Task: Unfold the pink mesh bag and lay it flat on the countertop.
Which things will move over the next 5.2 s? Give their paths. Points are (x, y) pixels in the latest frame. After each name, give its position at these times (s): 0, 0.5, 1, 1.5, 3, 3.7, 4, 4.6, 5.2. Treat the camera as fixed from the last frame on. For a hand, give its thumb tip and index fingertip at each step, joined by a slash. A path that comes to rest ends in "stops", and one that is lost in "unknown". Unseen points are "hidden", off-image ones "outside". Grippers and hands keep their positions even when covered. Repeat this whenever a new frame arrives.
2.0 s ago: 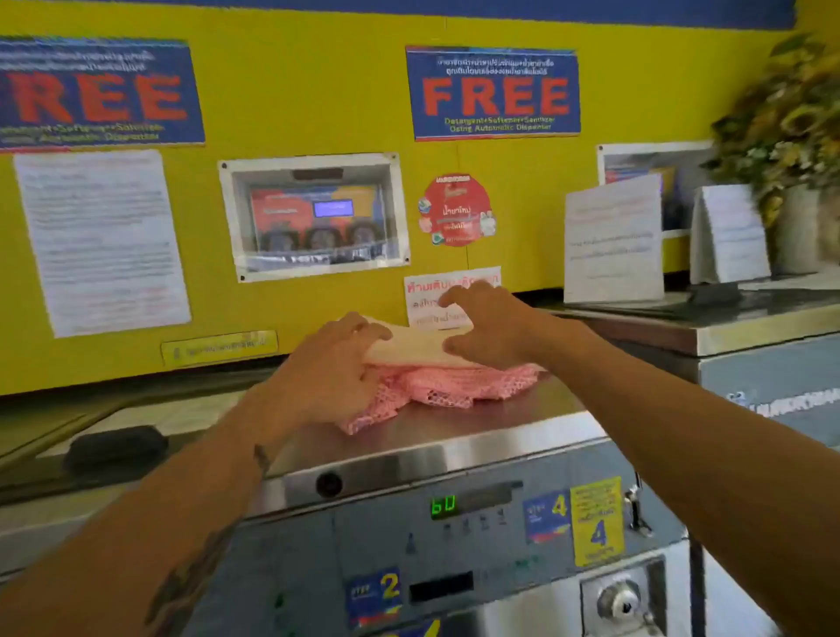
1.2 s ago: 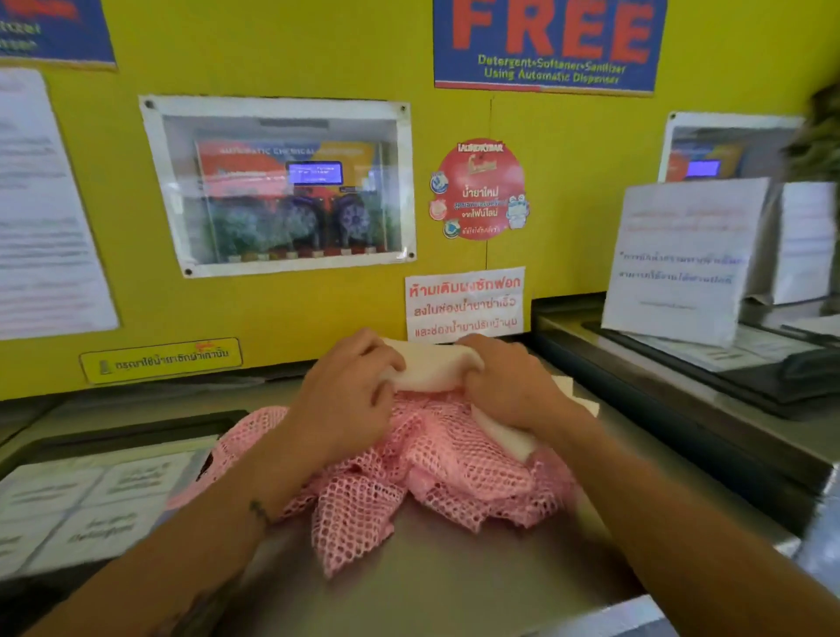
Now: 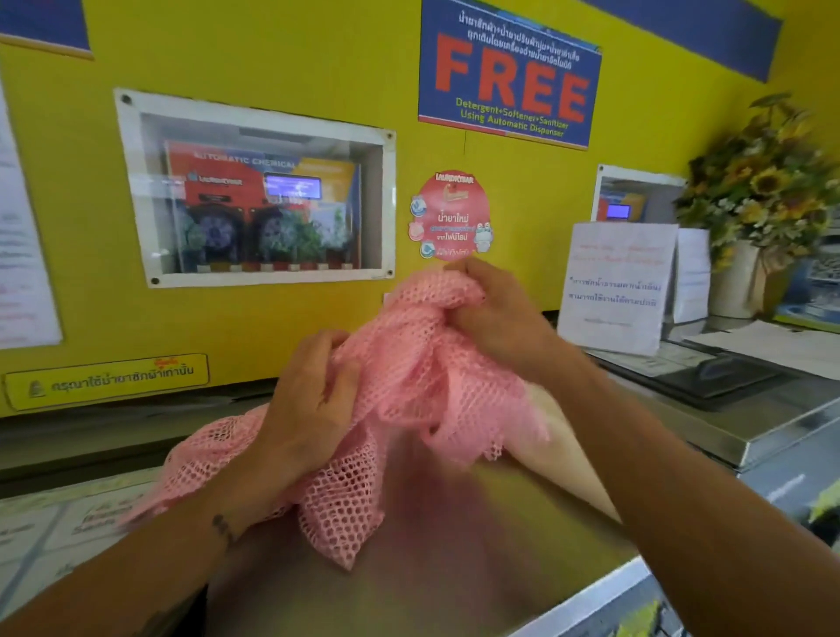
pink mesh laundry bag: (295, 479) (278, 435) (241, 444) (241, 444) (231, 510) (234, 515) (260, 508) (177, 527) (109, 544)
pink mesh laundry bag: (440, 368) (519, 419) (490, 419) (504, 416) (482, 399) stops
left hand: (358, 358)/(360, 341) (372, 441)/(378, 408) (391, 455)/(402, 448) (400, 431)/(409, 428) (200, 438)/(224, 426) (217, 471)/(233, 434) (194, 462)/(184, 424) (161, 469)/(168, 447) (87, 501)/(109, 466)
right hand: (453, 316)/(437, 286) (537, 382)/(523, 360) (511, 389)/(489, 359) (502, 429)/(485, 393) (336, 381)/(320, 369) (304, 451)/(293, 415) (355, 434)/(323, 394) (245, 478)/(242, 433) (257, 491)/(244, 445)

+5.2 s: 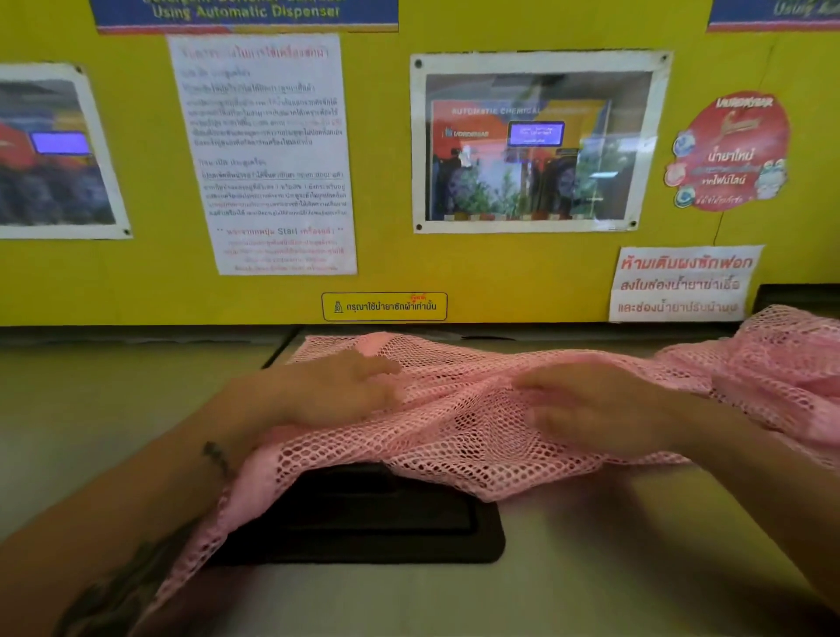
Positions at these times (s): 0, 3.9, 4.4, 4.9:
pink mesh laundry bag: (440, 420) (293, 583) (312, 619) (326, 577)
left hand: (406, 388)/(403, 368) (225, 462)/(200, 463) (96, 542)/(137, 522) (236, 429)/(261, 410)
right hand: (525, 413)/(504, 372) (320, 510)/(314, 449) (200, 570)/(244, 584) (338, 461)/(350, 406)

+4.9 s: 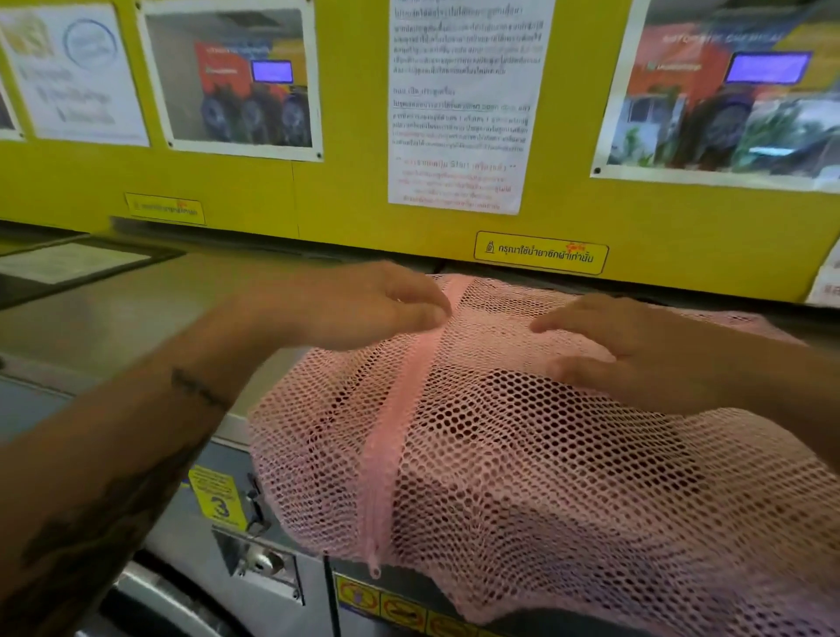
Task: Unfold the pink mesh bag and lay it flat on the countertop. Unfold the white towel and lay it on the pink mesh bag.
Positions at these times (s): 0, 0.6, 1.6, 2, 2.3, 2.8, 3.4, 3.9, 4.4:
pink mesh laundry bag: (564, 447) (619, 402) outside stops
pink mesh laundry bag: hidden outside outside outside outside (787, 414) (715, 403) (559, 352) (520, 411)
left hand: (453, 321)/(458, 315) (529, 338)/(520, 304) outside outside (700, 257)/(655, 231) (672, 337)/(650, 327) (597, 328)/(580, 317) (385, 280)/(411, 261) (428, 329)/(427, 299)
right hand: (553, 363)/(532, 329) (664, 356)/(650, 310) outside outside outside (748, 324)/(769, 330) (678, 314)/(690, 313) (531, 206)/(526, 195) (494, 289)/(483, 291)

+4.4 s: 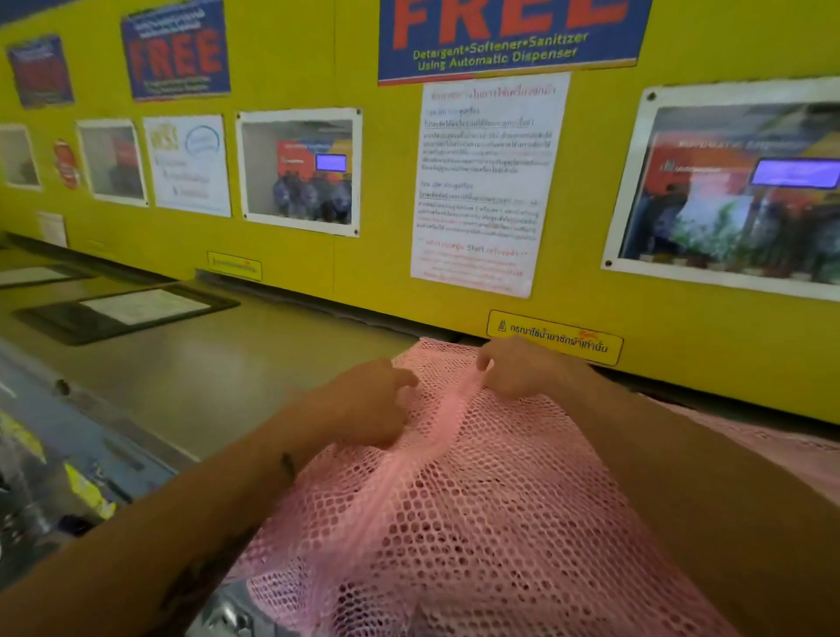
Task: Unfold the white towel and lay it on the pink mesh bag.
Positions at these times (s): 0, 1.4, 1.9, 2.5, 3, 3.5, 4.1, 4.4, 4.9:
pink mesh laundry bag: (499, 506) (606, 543) (694, 537) (692, 607) (692, 607) (664, 521) (629, 545) (558, 535) (530, 528)
left hand: (409, 407)/(418, 376) (587, 476)/(569, 482) (649, 612)/(651, 614) (726, 535)/(752, 559) (711, 539)/(688, 514) (691, 443)/(663, 425) (610, 394)/(603, 360) (466, 413)/(458, 380) (394, 381)/(401, 377)
right hand: (491, 372)/(485, 371) (597, 450)/(587, 442) outside outside outside outside (739, 479)/(741, 428) (572, 455)/(570, 414) (505, 459)/(507, 418)

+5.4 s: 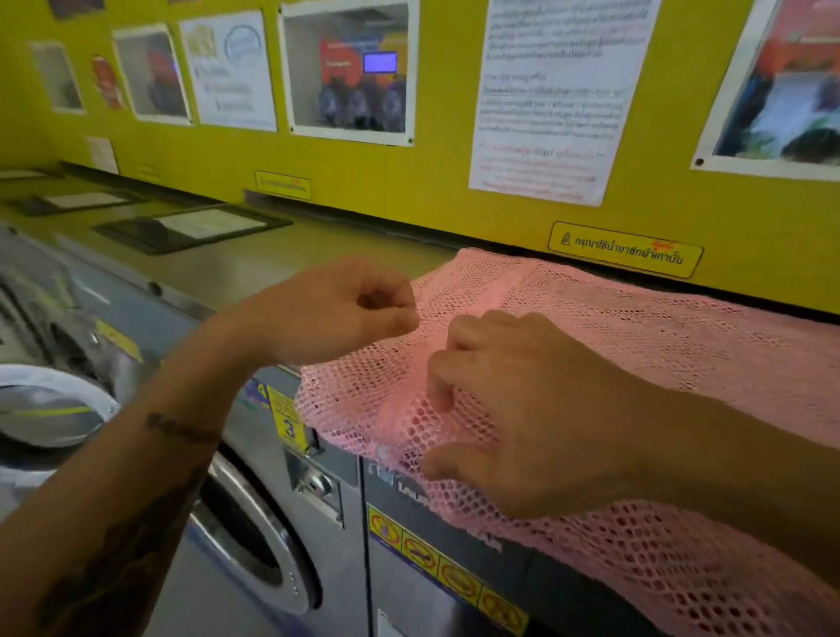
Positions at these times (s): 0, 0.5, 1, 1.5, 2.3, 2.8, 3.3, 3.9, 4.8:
pink mesh laundry bag: (617, 433) (617, 433) (617, 433) (617, 433) (617, 433) (617, 433) (580, 403) (517, 386) (511, 304)
pink mesh laundry bag: (623, 420) (574, 420) (584, 417) (615, 403) (615, 403) (606, 409) (576, 398) (512, 379) (483, 386)
left hand: (416, 325)/(402, 338) (345, 357)/(366, 364) (434, 330)/(439, 316) (509, 267)/(530, 271) outside outside outside (507, 299)/(566, 320) (466, 316)/(467, 293)
right hand: (417, 448)/(439, 417) (429, 379)/(437, 400) (492, 359)/(480, 325) (660, 347)/(627, 316) outside outside outside (626, 199)/(578, 165) (509, 281)/(518, 286)

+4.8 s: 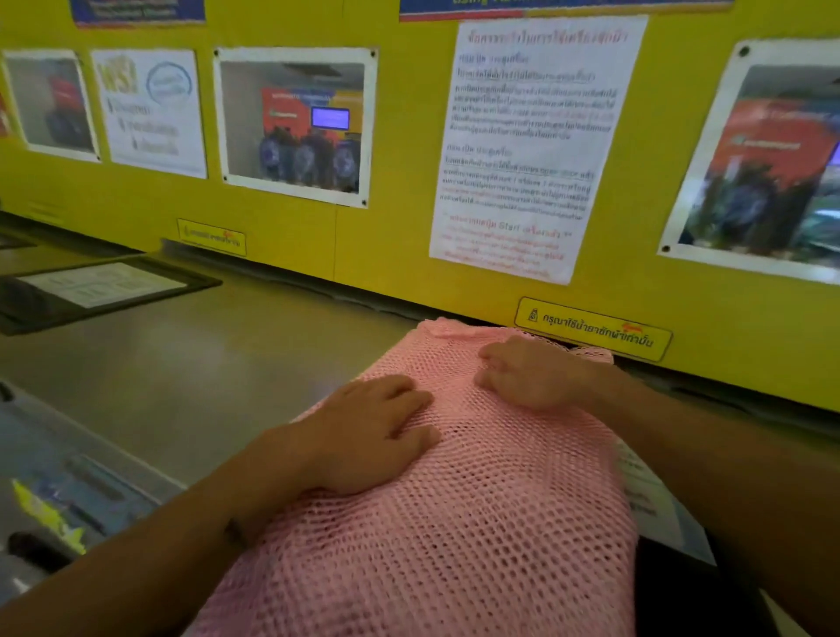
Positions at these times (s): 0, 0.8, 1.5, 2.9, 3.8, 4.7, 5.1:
pink mesh laundry bag: (453, 493) (466, 467) (488, 402) stops
left hand: (440, 431)/(435, 390) (439, 433)/(437, 389) outside outside outside outside outside
right hand: (479, 369)/(486, 370) (468, 343)/(463, 319) outside outside outside outside outside

